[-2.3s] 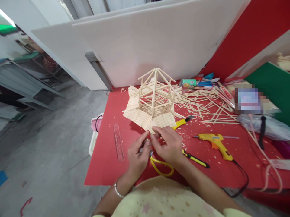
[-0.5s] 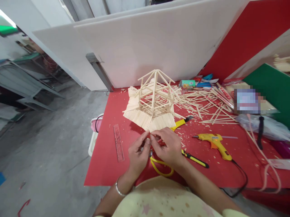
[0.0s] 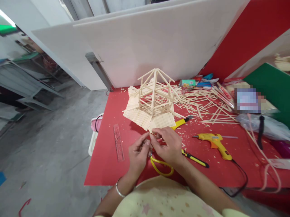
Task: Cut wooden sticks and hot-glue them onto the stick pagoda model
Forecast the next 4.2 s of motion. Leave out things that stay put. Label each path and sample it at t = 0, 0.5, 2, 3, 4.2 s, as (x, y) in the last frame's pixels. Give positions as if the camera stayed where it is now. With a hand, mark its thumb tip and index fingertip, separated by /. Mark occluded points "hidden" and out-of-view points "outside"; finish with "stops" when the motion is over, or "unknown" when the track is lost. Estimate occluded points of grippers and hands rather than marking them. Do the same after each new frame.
short wooden stick: (150, 133) (149, 132) (149, 138) (133, 145) (139, 151)
left hand: (149, 141)/(149, 133) (149, 143)/(147, 130) (148, 141)/(148, 134) (132, 146)/(132, 145) (144, 151)/(146, 151)
right hand: (153, 136)/(153, 132) (154, 137)/(151, 132) (157, 139)/(156, 132) (161, 160)/(159, 145) (156, 166)/(155, 150)

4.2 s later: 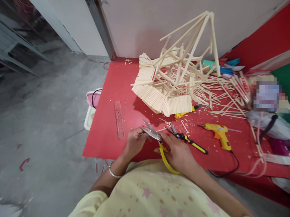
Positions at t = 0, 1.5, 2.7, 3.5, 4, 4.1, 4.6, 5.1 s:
scissors with yellow and red handles: (160, 140) (156, 137) (147, 130) (157, 136) (155, 135) (156, 135) (156, 138) (158, 139)
left hand: (149, 133)/(151, 133) (144, 129)/(146, 132) (144, 131)/(145, 136) (140, 128)/(139, 129) (142, 127)/(141, 130) (142, 127)/(142, 129) (143, 128)/(142, 130) (145, 128)/(145, 132)
right hand: (158, 148)/(159, 133) (155, 142)/(156, 131) (149, 135)/(143, 124) (155, 143)/(156, 129) (154, 140)/(155, 127) (154, 141)/(155, 128) (153, 145)/(154, 133) (156, 144)/(156, 137)

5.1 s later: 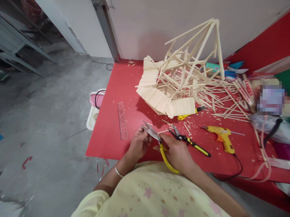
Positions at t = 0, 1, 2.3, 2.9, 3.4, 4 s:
scissors with yellow and red handles: (160, 140) (161, 141) (162, 139) (161, 140) (161, 139) (165, 136)
short wooden stick: (149, 135) (148, 136) (146, 136) (147, 133) (145, 135) (147, 129)
right hand: (158, 145)/(159, 138) (159, 146)/(160, 137) (161, 143)/(161, 134) (162, 144)/(162, 138) (160, 143)/(160, 133) (162, 140)/(163, 132)

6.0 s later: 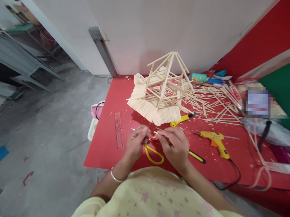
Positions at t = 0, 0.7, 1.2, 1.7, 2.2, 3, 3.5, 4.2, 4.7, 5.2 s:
yellow hot glue gun: (216, 139) (216, 139) (216, 139) (216, 139) (216, 139) (220, 137) (223, 136) (203, 112) (194, 113) (192, 114)
short wooden stick: (154, 133) (154, 132) (152, 124) (153, 123) (153, 124) (156, 133) (154, 129) (150, 125) (151, 124) (152, 123)
left hand: (148, 129)/(151, 135) (152, 129)/(151, 130) (150, 122)/(149, 128) (151, 122)/(149, 129) (151, 122)/(150, 128) (154, 132)/(153, 134) (151, 130)/(151, 128) (149, 127)/(150, 128) (150, 125)/(152, 128) (151, 125)/(153, 127)
right hand: (158, 134)/(157, 133) (157, 135)/(155, 131) (156, 128)/(155, 124) stops

